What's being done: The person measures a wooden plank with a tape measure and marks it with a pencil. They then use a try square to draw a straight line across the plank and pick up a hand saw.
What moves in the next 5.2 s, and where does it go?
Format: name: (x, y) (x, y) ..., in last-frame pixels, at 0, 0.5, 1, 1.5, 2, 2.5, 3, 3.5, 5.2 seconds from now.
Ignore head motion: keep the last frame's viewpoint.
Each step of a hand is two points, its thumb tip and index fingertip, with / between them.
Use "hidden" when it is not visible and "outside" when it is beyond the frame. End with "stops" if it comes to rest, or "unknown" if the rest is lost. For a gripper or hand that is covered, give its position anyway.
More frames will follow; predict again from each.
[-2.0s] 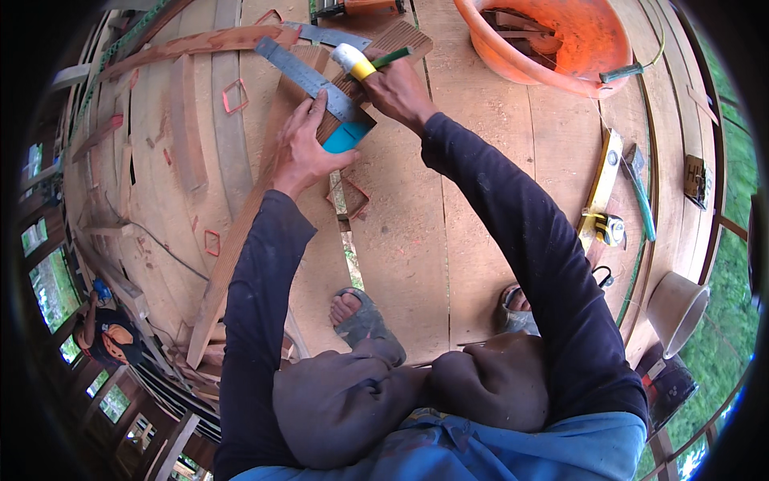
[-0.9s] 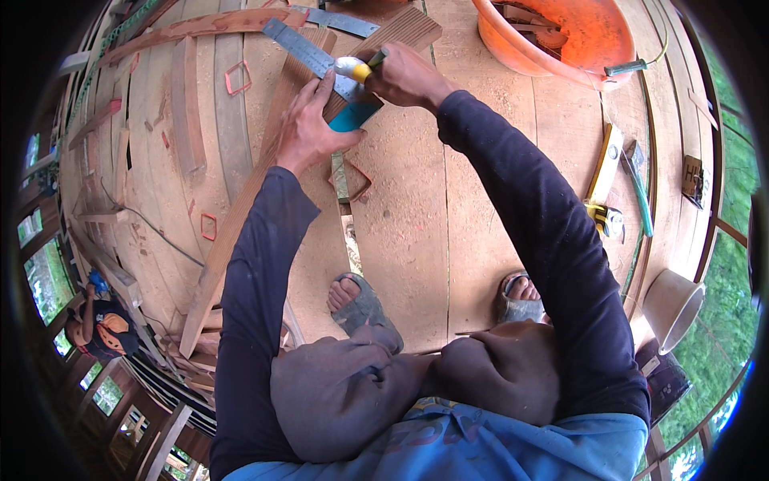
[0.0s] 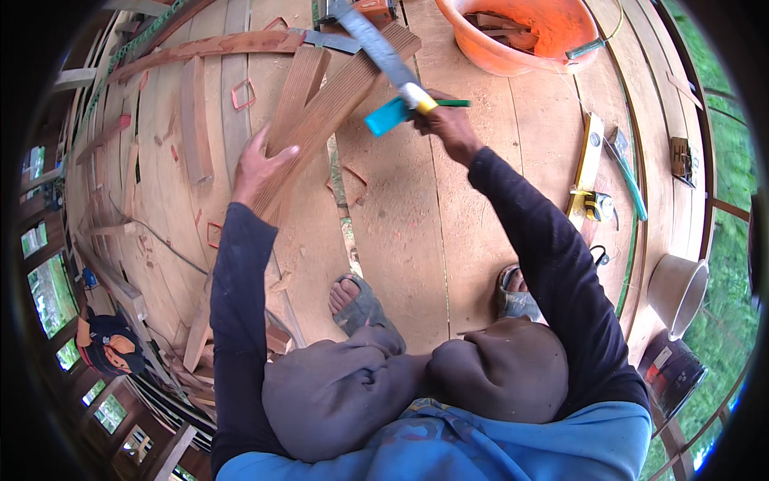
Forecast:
long wooden plank: (272, 180) (262, 198) (270, 197) (252, 199) (235, 220) stops
try square with teal handle: (387, 60) (397, 66) (402, 73) (326, 104) (291, 108) (287, 99) stops
green pencil: (449, 103) (466, 111) (473, 117) (403, 126) (347, 129) (343, 122) (344, 121) (343, 121) (319, 87)
left hand: (296, 150)/(265, 125) (279, 193)/(261, 180) (284, 212)/(259, 196) (257, 216)/(235, 207) (319, 164)/(287, 110) (319, 157)/(291, 105) (317, 155)/(290, 107) stops
right hand: (415, 103)/(408, 103) (430, 106)/(426, 112) (436, 113)/(428, 114) (368, 138)/(364, 141) (318, 145)/(316, 149) (313, 136)/(313, 141) (315, 141)/(315, 143) (312, 137)/(314, 143) (309, 108)/(310, 97)

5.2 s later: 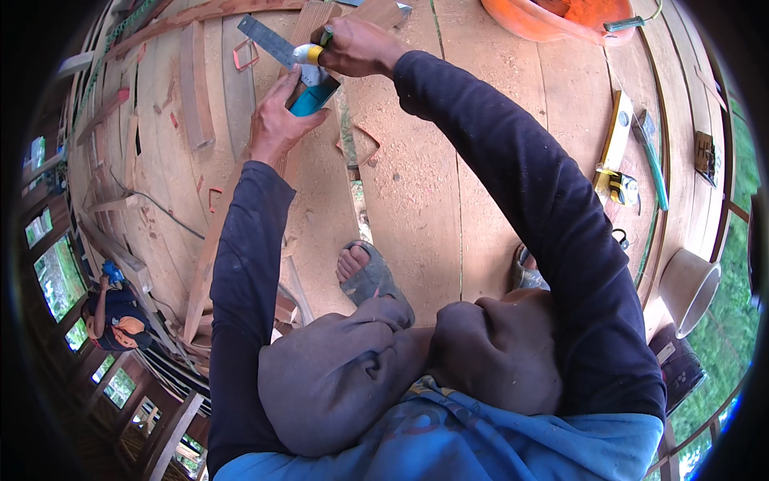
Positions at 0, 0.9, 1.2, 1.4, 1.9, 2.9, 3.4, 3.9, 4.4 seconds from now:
long wooden plank: (232, 190) (236, 178) (237, 180) (225, 184) (205, 229) (291, 162) stops
try square with teal handle: (284, 52) (377, 8) outside outside outside outside hidden hidden hidden
green pencil: (326, 37) (451, 25) (615, 5) (599, 3) hidden hidden hidden hidden hidden
left hand: (322, 111)/(295, 65) (295, 128)/(260, 100) (286, 135)/(264, 123) (275, 130)/(252, 115) (287, 122)/(258, 114) (246, 306)/(244, 316) (259, 315)/(261, 345) (258, 314)/(263, 342) (264, 315)/(268, 328)
right hand: (314, 59)/(316, 49) (415, 31)/(401, 12) outside outside outside outside (216, 77)/(214, 78) (155, 253)/(156, 255) (170, 315)/(174, 318)

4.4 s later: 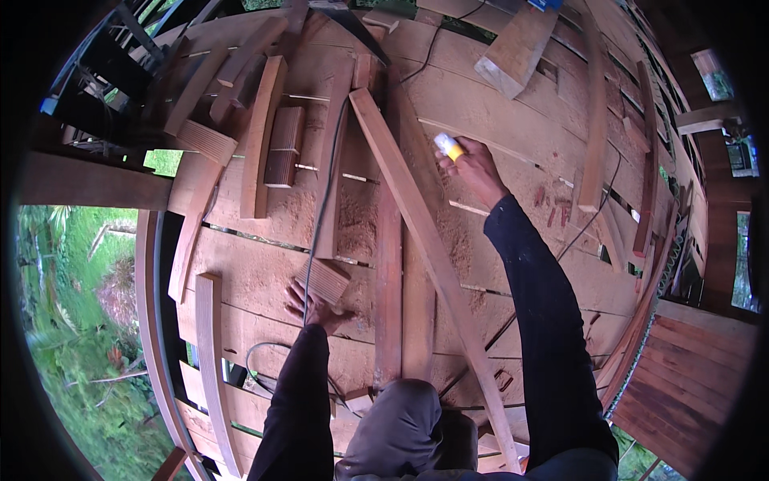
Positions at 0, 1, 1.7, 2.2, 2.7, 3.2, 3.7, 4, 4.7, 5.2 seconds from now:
hand saw with dark blade: (357, 29) (350, 25) (342, 73) (337, 74) (351, 79) (346, 78) (331, 65) (442, 247) (543, 447) outside
left hand: (356, 318)/(321, 281) (365, 321)/(323, 290) (363, 317)/(325, 290) (353, 313)/(323, 284) (357, 310)/(317, 275) (355, 316)/(311, 282) (362, 315)/(315, 275) (356, 302)/(303, 268) (334, 270)/(301, 242) (523, 442)/(549, 424)
right hand: (453, 153)/(439, 145) (399, 55)/(390, 59) (393, 144)/(385, 138) (352, 111)/(339, 115) (433, 156)/(416, 153) (396, 112)/(392, 119) (340, 107)/(334, 104) (459, 353)/(458, 347) (496, 477)/(497, 471) outside

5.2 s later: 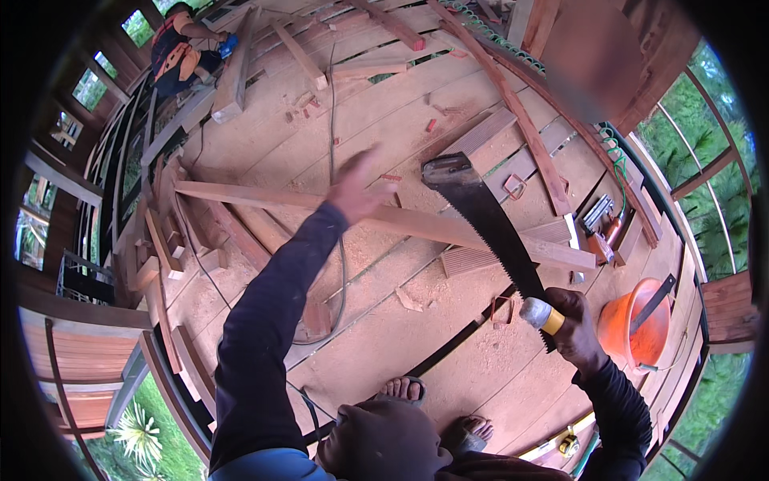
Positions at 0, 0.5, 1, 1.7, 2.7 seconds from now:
long wooden plank: (384, 218) (384, 218) (384, 218) (384, 218) (409, 206)
hand saw with dark blade: (483, 216) (535, 292) (603, 199) (570, 288) (592, 295)
left hand: (394, 187)/(377, 147) (521, 297)/(549, 270) (612, 232)/(588, 224) (573, 235)/(558, 243) (523, 242)/(523, 222)
right hand: (536, 322)/(537, 320) (561, 369)/(559, 365) (584, 350)/(582, 337) (555, 381)/(557, 365) (572, 353)/(574, 345)

